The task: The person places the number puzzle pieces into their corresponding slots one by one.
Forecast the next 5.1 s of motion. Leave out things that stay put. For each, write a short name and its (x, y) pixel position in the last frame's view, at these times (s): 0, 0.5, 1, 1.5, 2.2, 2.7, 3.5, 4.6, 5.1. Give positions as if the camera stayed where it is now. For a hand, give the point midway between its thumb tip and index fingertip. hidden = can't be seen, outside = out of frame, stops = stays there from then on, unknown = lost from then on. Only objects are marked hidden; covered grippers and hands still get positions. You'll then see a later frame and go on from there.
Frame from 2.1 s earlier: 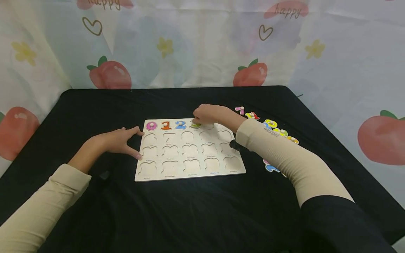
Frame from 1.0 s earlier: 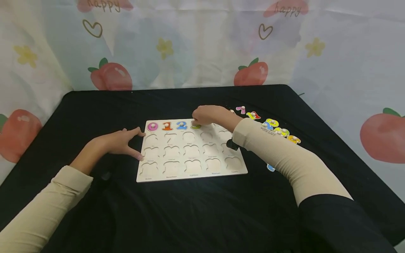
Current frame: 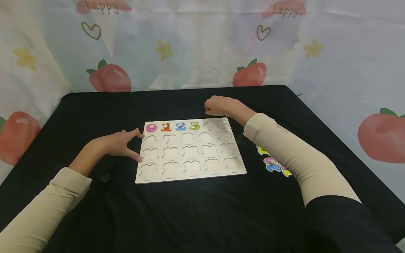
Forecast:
red number 4 puzzle piece: (231, 113) (231, 113) (230, 115) (231, 114) (229, 113) (218, 120) (210, 126) stops
right hand: (215, 116) (238, 112) (237, 113) (239, 113) (235, 113) (224, 120) (216, 125) stops

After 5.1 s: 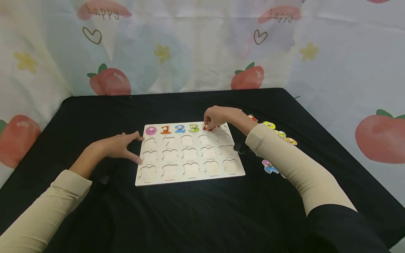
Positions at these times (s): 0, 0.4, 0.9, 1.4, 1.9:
right hand: (214, 128) (228, 120) (249, 119) (266, 123) unknown

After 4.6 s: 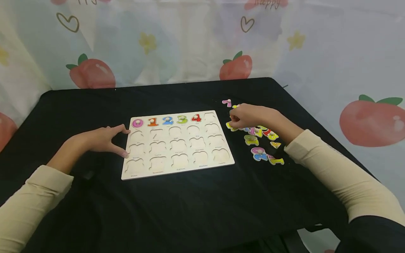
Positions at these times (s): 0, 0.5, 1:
yellow number 5 puzzle piece: (232, 126) (213, 118) hidden
right hand: (241, 125) (223, 118) unknown

